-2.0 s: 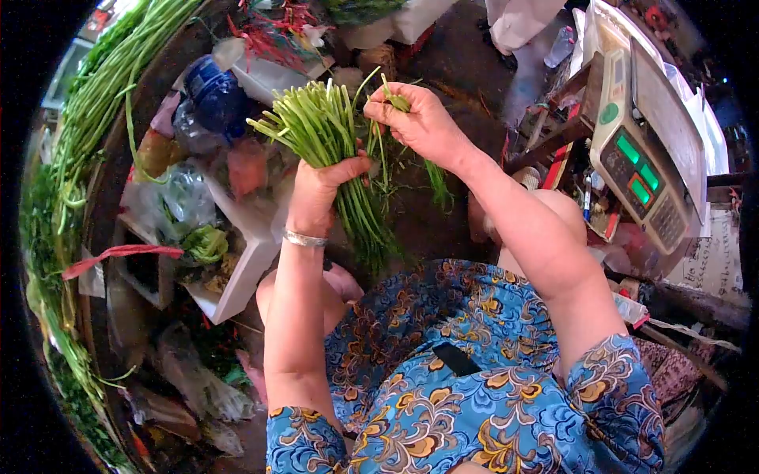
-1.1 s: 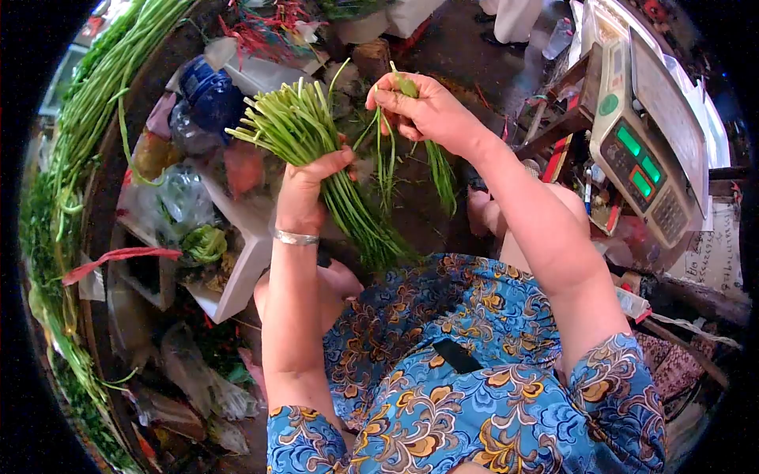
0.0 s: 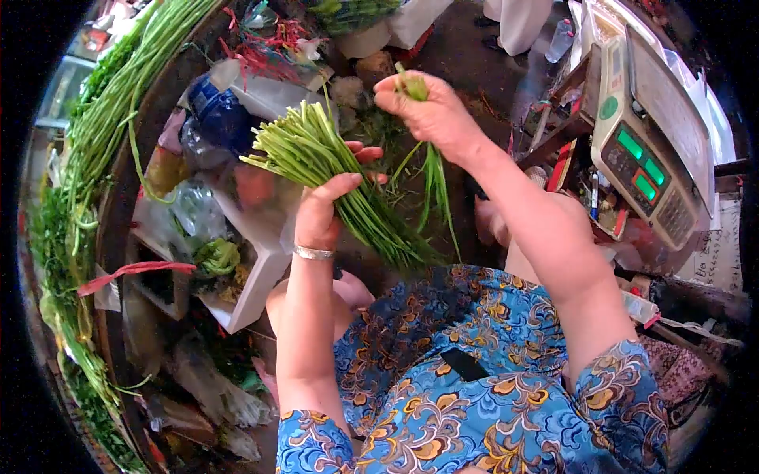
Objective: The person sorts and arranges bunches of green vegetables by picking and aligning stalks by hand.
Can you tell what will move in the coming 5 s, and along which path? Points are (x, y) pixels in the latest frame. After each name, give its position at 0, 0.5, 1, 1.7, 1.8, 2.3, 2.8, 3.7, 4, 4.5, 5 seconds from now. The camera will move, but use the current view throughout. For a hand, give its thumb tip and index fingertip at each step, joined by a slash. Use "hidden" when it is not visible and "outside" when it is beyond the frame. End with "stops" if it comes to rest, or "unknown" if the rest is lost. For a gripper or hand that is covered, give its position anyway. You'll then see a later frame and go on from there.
thick bunch of green stalks: (334, 180) (343, 180) (333, 185) (342, 182) (337, 184) (299, 202) (333, 179) (320, 187) (307, 195) (294, 201) (296, 190)
thinner bunch of green stalks: (431, 152) (441, 128) (471, 115) (431, 143) (446, 129) (503, 100) (419, 168) (456, 125) (483, 107) (500, 104) (445, 132)
left hand: (355, 177)/(361, 145) (369, 179)/(367, 161) (355, 181)/(354, 164) (370, 182)/(366, 168) (364, 182)/(361, 168) (322, 195)/(317, 176) (360, 187)/(368, 153) (351, 189)/(343, 170) (337, 194)/(329, 173) (303, 177)/(295, 167) (316, 174)/(305, 158)
right hand: (381, 98)/(382, 100) (414, 68)/(407, 80) (440, 49)/(440, 53) (394, 89)/(392, 97) (426, 64)/(421, 68) (541, 36)/(536, 41) (355, 131)/(352, 127) (440, 53)/(440, 64) (477, 39)/(484, 43) (498, 26)/(498, 36) (400, 78)/(400, 79)

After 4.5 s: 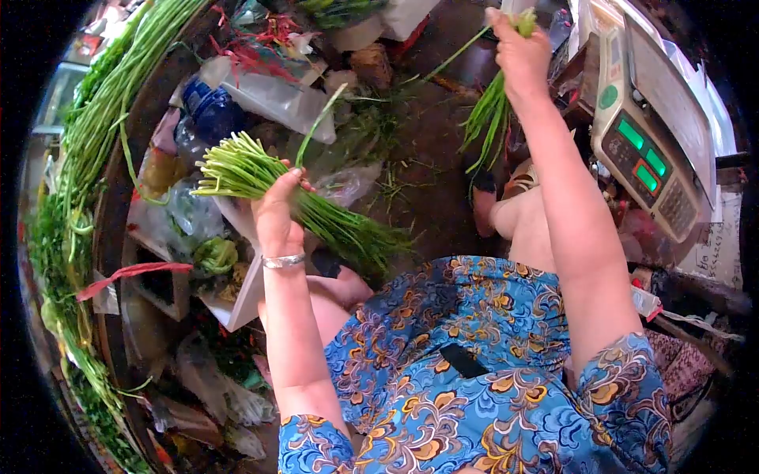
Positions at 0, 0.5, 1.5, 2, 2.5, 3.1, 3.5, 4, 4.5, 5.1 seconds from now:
thick bunch of green stalks: (288, 197) (290, 185) (324, 184) (319, 180) (304, 189) (290, 186) (309, 194) (291, 190) (309, 198) (295, 199)
thinner bunch of green stalks: (498, 92) (441, 122) (429, 135) (410, 150) (448, 102) (425, 172) (417, 152) (418, 195) (415, 157) (485, 94)
left hand: (297, 172)/(289, 162) (309, 168)/(298, 152) (339, 186)/(348, 154) (344, 172)/(350, 160) (331, 181)/(326, 171) (307, 169)/(303, 158) (328, 188)/(325, 172) (314, 178)/(311, 164) (339, 199)/(332, 177) (316, 188)/(314, 174)
right hand: (493, 13)/(494, 24) (393, 68)/(394, 69) (373, 89)/(372, 86) (365, 108)/(372, 113) (455, 30)/(457, 43) (374, 120)/(376, 142) (406, 72)/(394, 85) (369, 147)/(370, 166) (404, 78)/(389, 90) (475, 34)/(463, 28)

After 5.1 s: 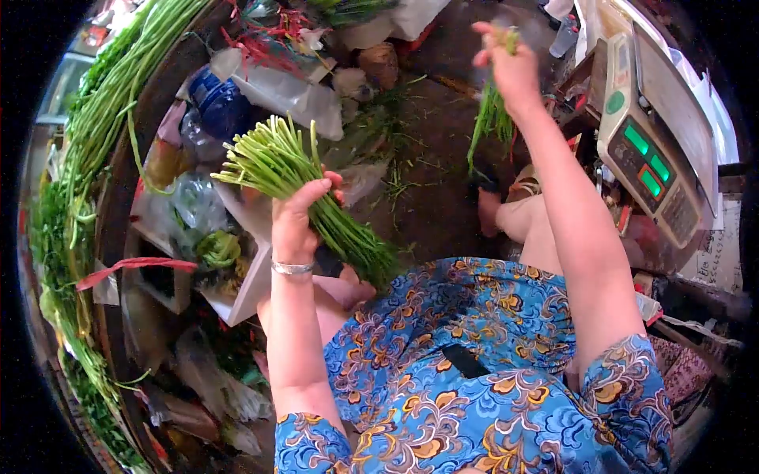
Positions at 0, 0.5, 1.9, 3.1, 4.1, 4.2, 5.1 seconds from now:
thick bunch of green stalks: (304, 192) (336, 177) (330, 183) (314, 178) (326, 178) (322, 182) (332, 179)
thinner bunch of green stalks: (496, 95) (418, 155) (422, 159) (436, 154) (431, 134) (457, 98) (431, 143)
left hand: (326, 182)/(323, 168) (362, 174)/(362, 160) (360, 177)/(360, 155) (341, 167)/(335, 152) (353, 168)/(351, 160) (346, 169)/(345, 166) (359, 172)/(355, 161)
right hand: (488, 36)/(475, 29) (370, 111)/(369, 122) (372, 118)/(381, 126) (379, 113)/(384, 115) (408, 67)/(404, 89) (457, 35)/(445, 52) (390, 95)/(393, 103)

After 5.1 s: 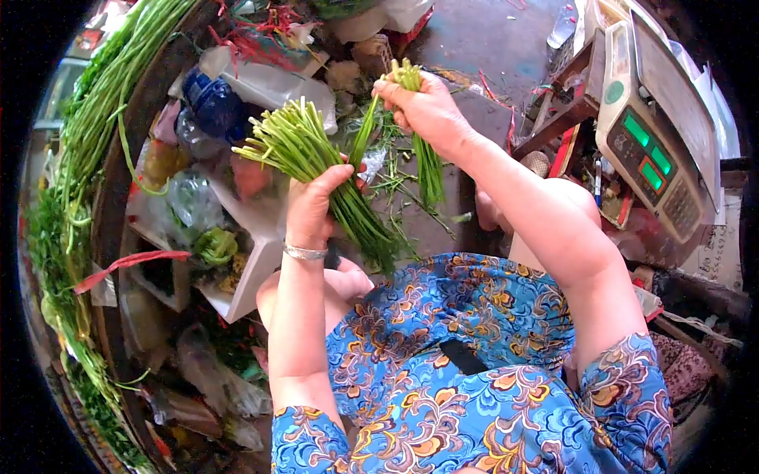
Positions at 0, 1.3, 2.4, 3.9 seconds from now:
thick bunch of green stalks: (320, 175) (319, 176) (320, 173) (297, 179)
thinner bunch of green stalks: (420, 136) (425, 142) (397, 156) (444, 104)
left hand: (347, 167)/(343, 156) (350, 170)/(346, 163) (352, 169)/(353, 148) (328, 172)/(321, 164)
right hand: (377, 88)/(380, 96) (388, 70)/(388, 84) (345, 155)/(343, 149) (421, 45)/(425, 51)

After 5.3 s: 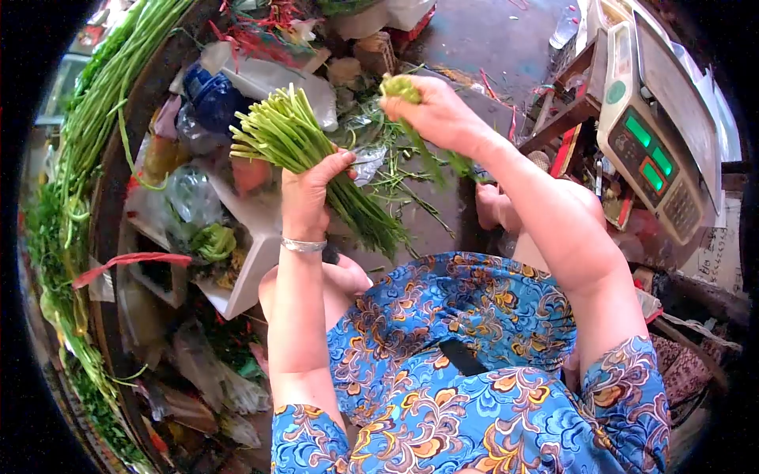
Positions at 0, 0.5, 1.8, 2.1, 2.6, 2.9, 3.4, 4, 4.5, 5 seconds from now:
thick bunch of green stalks: (313, 164) (339, 167) (273, 188) (272, 191) (318, 166) (313, 171) (303, 174) (302, 181) (327, 169) (314, 178)
thinner bunch of green stalks: (427, 128) (414, 139) (481, 85) (489, 76) (400, 153) (422, 124) (438, 99) (474, 75) (412, 147) (444, 114)
left hand: (345, 156)/(337, 144) (363, 175)/(372, 141) (284, 165)/(281, 163) (278, 166)/(283, 165) (340, 157)/(342, 144) (335, 159)/(334, 152) (328, 162)/(325, 158) (326, 166)/(325, 162) (363, 165)/(356, 150) (342, 168)/(335, 162)
right hand: (382, 103)/(386, 105) (357, 115)/(358, 112) (491, 21)/(487, 26) (502, 17)/(490, 23) (344, 138)/(340, 134) (390, 67)/(396, 73) (409, 55)/(409, 64) (484, 11)/(475, 18) (351, 128)/(353, 120) (387, 83)/(393, 83)

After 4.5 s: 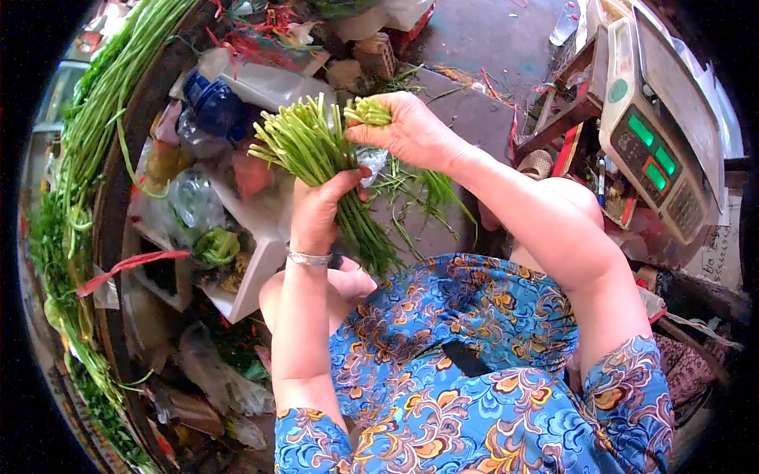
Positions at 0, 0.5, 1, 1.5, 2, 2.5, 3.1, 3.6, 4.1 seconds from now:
thick bunch of green stalks: (325, 175) (313, 184) (320, 181) (321, 179) (286, 189) (279, 184) (336, 150) (328, 168) (295, 190)
thinner bunch of green stalks: (409, 152) (441, 118) (403, 133) (405, 145) (467, 90) (468, 88) (423, 125) (453, 102) (496, 79)
left hand: (360, 171)/(354, 156) (340, 174)/(333, 169) (352, 173)/(349, 164) (355, 173)/(349, 164) (310, 176)/(300, 168) (303, 167)/(294, 160) (376, 153)/(367, 145) (367, 167)/(358, 161) (325, 179)/(314, 172)
right hand: (348, 135)/(349, 126) (383, 88)/(389, 87) (375, 75)/(371, 96) (362, 103)/(362, 110) (464, 25)/(457, 31) (466, 19)/(460, 26) (388, 72)/(391, 83) (426, 41)/(428, 50) (505, 11)/(500, 24)

